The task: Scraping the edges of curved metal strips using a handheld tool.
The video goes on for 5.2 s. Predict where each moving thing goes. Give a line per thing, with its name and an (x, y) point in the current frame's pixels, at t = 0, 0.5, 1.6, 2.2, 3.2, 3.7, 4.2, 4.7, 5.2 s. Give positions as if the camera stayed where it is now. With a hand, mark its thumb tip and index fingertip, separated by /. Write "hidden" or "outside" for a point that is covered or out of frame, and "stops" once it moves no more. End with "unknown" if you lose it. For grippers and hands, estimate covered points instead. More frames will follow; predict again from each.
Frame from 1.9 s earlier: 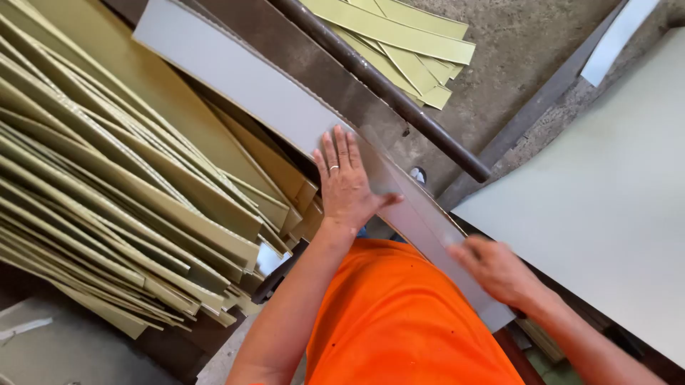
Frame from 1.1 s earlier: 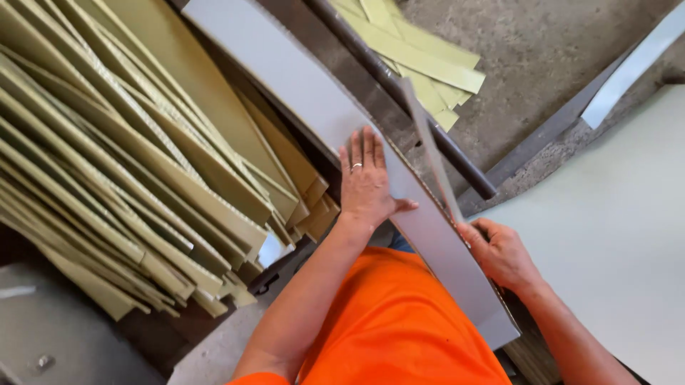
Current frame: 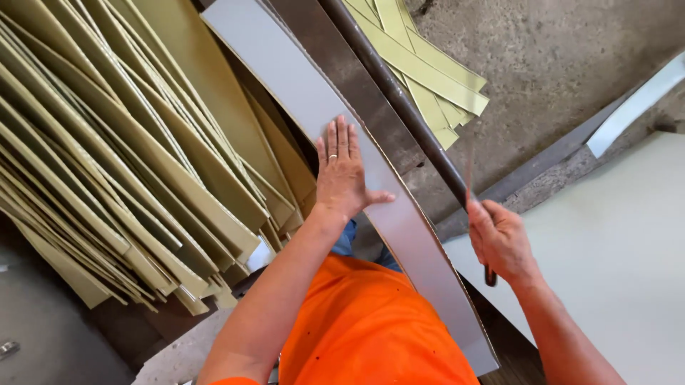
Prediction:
curved grey and olive metal strip: (372, 171) (378, 192) (406, 212) (446, 269) (439, 267) (422, 258) (415, 256) stops
long flat metal tool with black handle: (471, 180) (471, 136) (473, 214) (547, 248) (421, 201) (466, 183) (477, 120) (386, 160) (394, 165)
left hand: (392, 198)/(347, 122) (365, 164)/(312, 85) (390, 191)/(345, 112) (400, 208)/(365, 134) (399, 210)/(364, 136) (377, 192)/(342, 124) (373, 190)/(328, 113) (371, 191)/(326, 113) (365, 184)/(321, 102)
right hand: (474, 205)/(475, 228) (480, 187)/(480, 204) (453, 263)/(477, 277) (529, 303)/(532, 327) (443, 252)/(463, 270) (480, 216)/(488, 244) (467, 186)/(466, 217) (413, 195)/(441, 211) (418, 198)/(446, 214)

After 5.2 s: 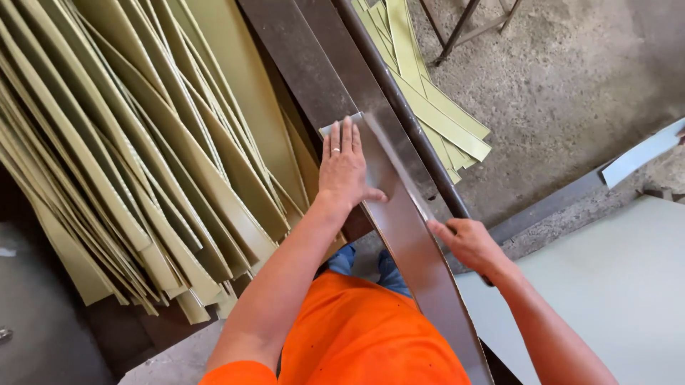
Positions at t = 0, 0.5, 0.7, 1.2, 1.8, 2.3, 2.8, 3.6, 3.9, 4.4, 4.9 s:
curved grey and olive metal strip: (426, 273) (427, 269) (426, 276) (451, 291) (342, 122) (335, 111) (316, 110) (317, 116) (318, 114) (318, 113) (319, 107)
long flat metal tool with black handle: (412, 190) (448, 166) (414, 183) (500, 258) (417, 175) (397, 220) (399, 217) (444, 198) (460, 189) (423, 220) (430, 222)
left hand: (385, 204)/(354, 124) (384, 207)/(352, 127) (387, 207)/(354, 124) (404, 236)/(382, 204) (366, 184)/(369, 195) (378, 209)/(362, 214) (360, 184)/(347, 195) (366, 186)/(354, 196) (365, 186)/(352, 196) (368, 185)/(355, 195) (369, 180)/(356, 194)
right hand: (432, 223)/(457, 241) (459, 183)/(459, 208) (434, 220)/(456, 234) (479, 311)/(499, 328) (430, 238)/(440, 233) (417, 276)/(422, 265) (419, 277)/(427, 276) (453, 281)/(461, 287) (453, 281)/(461, 293) (454, 285)/(463, 294) (447, 292)/(463, 303)

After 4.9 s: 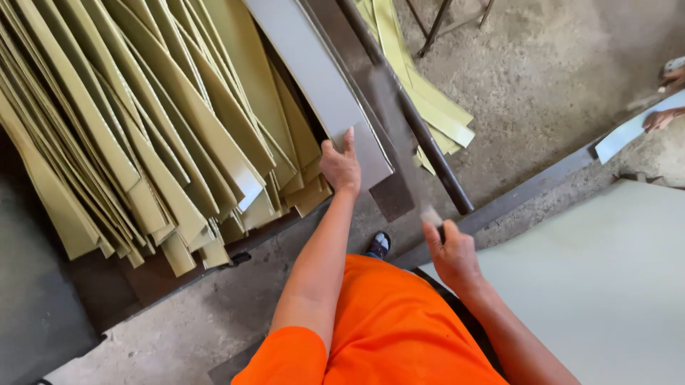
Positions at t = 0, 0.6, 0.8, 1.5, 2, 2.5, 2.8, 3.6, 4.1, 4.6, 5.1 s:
curved grey and olive metal strip: (307, 56) (302, 62) (307, 59) (313, 57) (313, 56) (317, 63) (308, 54) (315, 66) (312, 65) (320, 69) (313, 84)
long flat metal tool with black handle: (407, 166) (456, 177) (448, 193) (424, 222) (456, 214) (425, 204) (408, 193) (407, 160) (443, 154) (415, 181) (408, 81)
left hand: (351, 130)/(339, 149) (366, 127)/(312, 124) (385, 135)/(371, 113) (378, 133)/(372, 110) (377, 134)/(372, 111) (369, 134)/(320, 125) (354, 144)/(343, 164) (356, 144)/(351, 157) (352, 138)/(348, 155) (361, 151)/(354, 167) (353, 150)/(318, 103)
right hand: (423, 232)/(439, 245) (462, 238)/(464, 254) (461, 246)/(464, 265) (457, 265)/(458, 286) (472, 262)/(470, 287) (445, 266)/(460, 278) (431, 247)/(446, 252) (426, 223)/(443, 230) (444, 234)/(459, 242) (433, 234)/(451, 242) (408, 157)/(417, 166)

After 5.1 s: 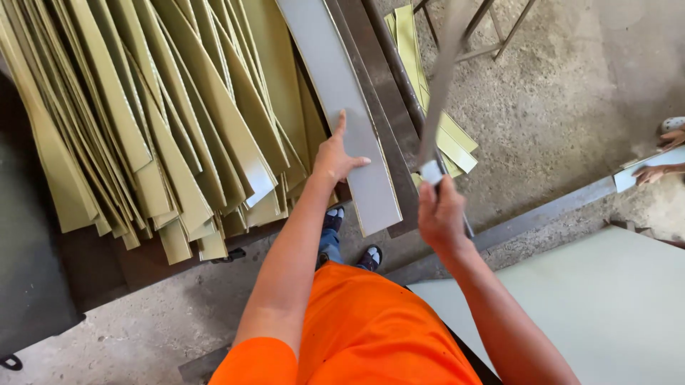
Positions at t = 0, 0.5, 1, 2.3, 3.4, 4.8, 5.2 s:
curved grey and olive metal strip: (337, 91) (339, 82) (342, 73) (336, 74) (344, 91) stops
long flat metal tool with black handle: (437, 107) (381, 139) (392, 120) (401, 51) (404, 153) (397, 120) (376, 116)
left hand: (365, 163)/(338, 110) (371, 160)/(343, 102) (368, 153)/(343, 96) (352, 124)/(327, 57) (371, 158)/(338, 89) (356, 131)/(316, 68) (349, 128)/(316, 64)
right hand: (424, 180)/(430, 190) (402, 189)/(420, 198) (409, 173)/(420, 184) (399, 113)/(408, 133) (416, 204)/(432, 215) (406, 180)/(425, 196) (394, 157)/(409, 166)

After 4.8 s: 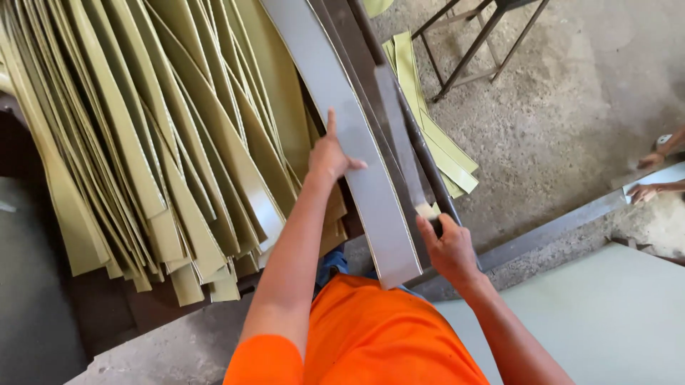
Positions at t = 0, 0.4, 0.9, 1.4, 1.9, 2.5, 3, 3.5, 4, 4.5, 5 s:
curved grey and olive metal strip: (349, 128) (349, 131) (354, 132) (366, 180) (378, 195) (380, 179) (378, 178) (387, 196) (383, 182) (383, 184) (392, 235)
long flat metal tool with black handle: (407, 160) (384, 153) (396, 163) (405, 221) (446, 160) (406, 179) (426, 166) (409, 183) (398, 128) (431, 105) (396, 188)
left hand: (365, 167)/(323, 107) (357, 164)/(322, 103) (356, 167)/(326, 102) (390, 246)/(355, 177) (362, 176)/(329, 110) (366, 178)/(334, 111) (367, 178)/(336, 111) (348, 128)/(320, 63) (350, 126)/(322, 63) (351, 126)/(323, 63) (363, 180)/(335, 114)
right hand: (419, 219)/(436, 233) (404, 193)/(419, 201) (405, 219)/(421, 233) (417, 278)/(434, 286) (439, 237)/(444, 253) (418, 232)/(435, 245) (430, 230)/(444, 249) (421, 230)/(433, 240) (402, 172)/(420, 186) (416, 175)/(430, 193) (406, 233)/(422, 247)

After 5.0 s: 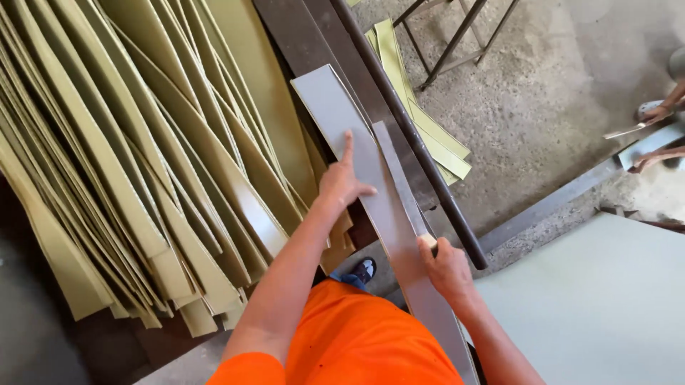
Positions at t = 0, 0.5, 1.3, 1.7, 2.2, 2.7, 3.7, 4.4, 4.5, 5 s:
curved grey and olive metal strip: (407, 246) (412, 242) (410, 231) (411, 233) (413, 238) (407, 239) (410, 235) (393, 233) (395, 239) (446, 230)
long flat metal tool with black handle: (407, 198) (501, 128) (421, 84) (394, 115) (416, 147) (416, 184) (405, 129) (430, 257) (432, 258) (518, 215)
left hand: (374, 193)/(341, 128) (364, 152)/(328, 88) (369, 155)/(331, 89) (369, 155)/(330, 90) (365, 155)/(328, 90) (362, 153)/(325, 89) (369, 158)/(330, 95) (333, 141)/(288, 87) (324, 131)/(283, 84) (395, 89)/(348, 41)
right hand: (420, 243)/(437, 255) (450, 194)/(459, 213) (413, 156)/(428, 174) (403, 154)/(420, 166) (422, 197)/(441, 213) (431, 215)/(436, 240) (410, 186)/(430, 200) (416, 324)/(450, 294) (416, 320)/(450, 287) (493, 276)/(509, 290)

